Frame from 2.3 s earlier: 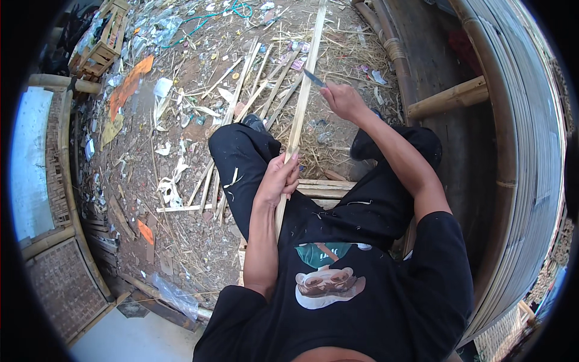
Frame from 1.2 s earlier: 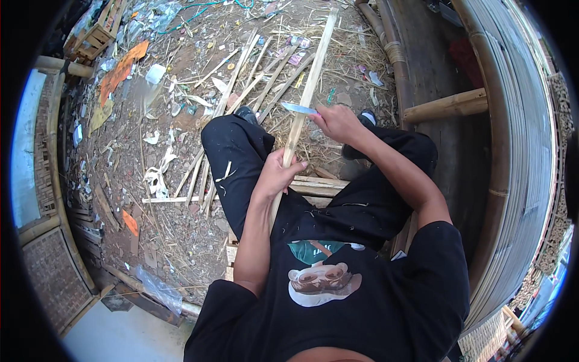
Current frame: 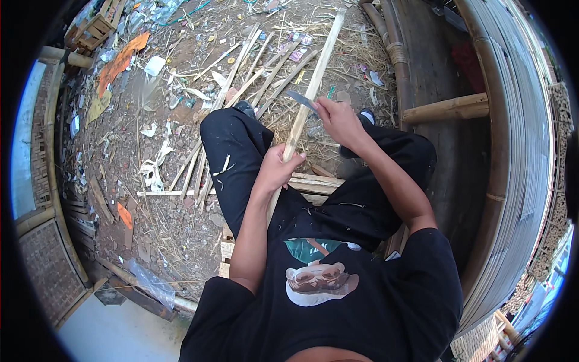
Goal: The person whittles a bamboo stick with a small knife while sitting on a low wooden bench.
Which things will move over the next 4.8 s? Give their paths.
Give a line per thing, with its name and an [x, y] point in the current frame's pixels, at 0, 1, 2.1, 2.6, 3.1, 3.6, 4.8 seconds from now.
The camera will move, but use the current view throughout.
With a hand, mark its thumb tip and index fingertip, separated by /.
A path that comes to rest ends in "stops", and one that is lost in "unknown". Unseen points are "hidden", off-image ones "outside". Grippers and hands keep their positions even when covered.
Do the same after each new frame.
small knife with pink handle: [310, 105] [309, 95] [322, 85] [312, 100] [315, 104] [321, 81] [295, 129]
right hand: [317, 102]/[322, 106] [316, 93]/[321, 101] [327, 86]/[327, 93] [318, 100]/[319, 107] [319, 107]/[321, 119] [326, 82]/[326, 90] [299, 125]/[304, 146]

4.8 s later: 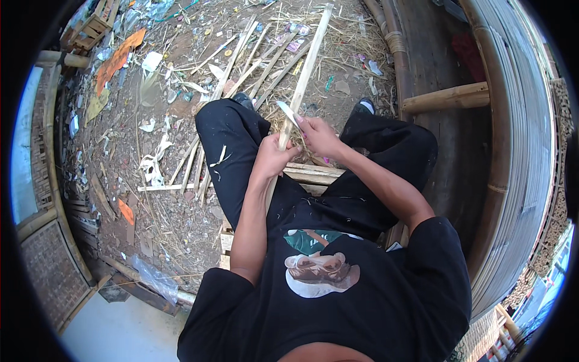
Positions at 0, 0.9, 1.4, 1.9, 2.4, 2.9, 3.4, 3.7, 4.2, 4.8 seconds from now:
long pale bamboo strip: [294, 108] [294, 105] [298, 107] [300, 102] [305, 94] [305, 95] [306, 93] [305, 93] [304, 94] [299, 94]
small knife with pink handle: [294, 119] [306, 84] [311, 96] [317, 77] [330, 57] [331, 65] [323, 63] [320, 64] [324, 83] [319, 81]
left hand: [303, 146]/[290, 147] [306, 147]/[291, 145] [305, 150]/[292, 146] [304, 145]/[295, 147] [295, 153]/[290, 162] [296, 146]/[293, 159] [299, 146]/[294, 157] [302, 150]/[293, 157] [301, 148]/[293, 156] [292, 143]/[287, 151]
right hand: [298, 115]/[303, 136] [309, 87]/[314, 95] [315, 100]/[317, 111] [316, 80]/[315, 94] [326, 55]/[325, 65] [333, 69]/[327, 76] [327, 69]/[326, 83] [322, 69]/[325, 85] [326, 87]/[327, 103] [319, 84]/[322, 98]

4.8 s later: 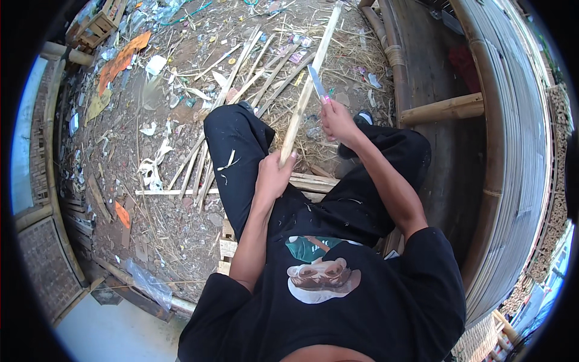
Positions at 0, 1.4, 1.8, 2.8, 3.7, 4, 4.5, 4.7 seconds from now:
small knife with pink handle: [321, 91] [314, 80] [315, 81] [333, 84] [317, 87] [321, 99] [323, 80] [317, 81]
right hand: [321, 94]/[324, 108] [318, 84]/[317, 100] [317, 84]/[317, 101] [339, 92]/[337, 108] [320, 89]/[321, 103] [324, 100]/[327, 115] [326, 83]/[328, 92] [321, 84]/[324, 96]

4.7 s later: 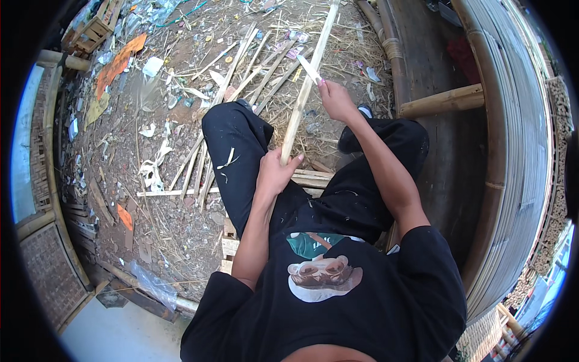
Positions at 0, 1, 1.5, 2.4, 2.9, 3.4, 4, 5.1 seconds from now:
small knife with pink handle: [315, 76] [316, 74] [322, 87] [319, 84] [316, 80] [318, 75] [314, 95] [314, 81]
right hand: [319, 79]/[322, 91] [320, 77]/[322, 89] [326, 87]/[328, 99] [323, 89]/[324, 104] [321, 83]/[324, 99] [324, 82]/[330, 87] [320, 96]/[322, 107] [319, 82]/[322, 91]

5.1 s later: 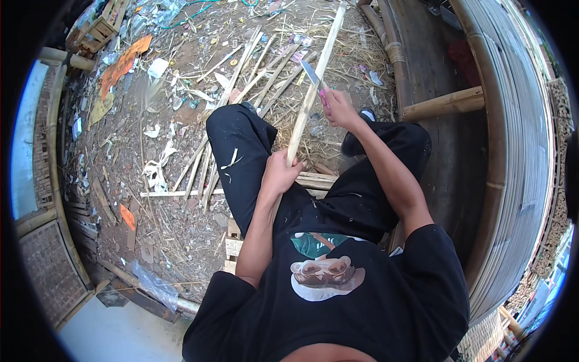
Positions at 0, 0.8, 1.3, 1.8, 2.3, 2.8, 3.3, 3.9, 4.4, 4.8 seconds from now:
small knife with pink handle: [318, 84] [314, 84] [319, 99] [318, 89] [286, 150] [343, 82] [326, 86] [324, 84] [318, 110] [341, 81]
left hand: [302, 161]/[291, 163] [303, 163]/[293, 164] [300, 168]/[290, 169] [303, 164]/[293, 165] [298, 160]/[290, 162] [307, 163]/[297, 163] [301, 157]/[290, 150] [303, 156]/[294, 149] [299, 150]/[293, 150] [305, 153]/[300, 154]
right hand: [322, 85]/[325, 94] [321, 88]/[327, 93] [326, 103]/[328, 121] [326, 96]/[330, 97] [297, 141]/[311, 153] [334, 92]/[335, 101] [316, 97]/[324, 92] [324, 92]/[327, 89] [315, 107]/[316, 101] [346, 86]/[339, 91]

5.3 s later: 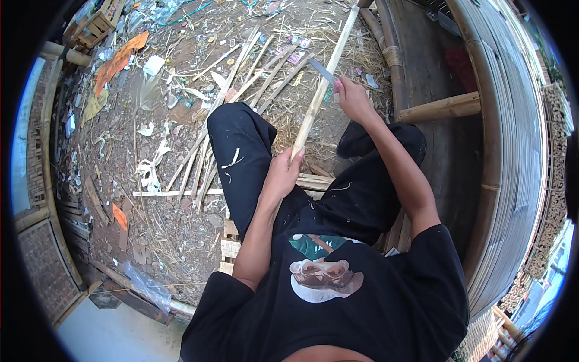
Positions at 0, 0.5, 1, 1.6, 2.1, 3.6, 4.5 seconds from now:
long pale bamboo strip: [313, 109] [313, 108] [314, 108] [315, 111] [316, 111] [296, 120] [293, 134]
small knife with pink handle: [331, 79] [317, 91] [316, 106] [320, 106] [337, 82] [309, 81] [339, 67]
left hand: [302, 149]/[300, 158] [302, 149]/[298, 156] [302, 150]/[295, 155] [302, 153]/[295, 159] [302, 153]/[295, 158] [300, 112]/[298, 128] [303, 142]/[294, 152]
right hand: [339, 80]/[340, 87] [325, 93]/[330, 97] [321, 108]/[333, 111] [324, 105]/[327, 111] [336, 87]/[343, 94] [319, 83]/[325, 96] [341, 71]/[344, 83]

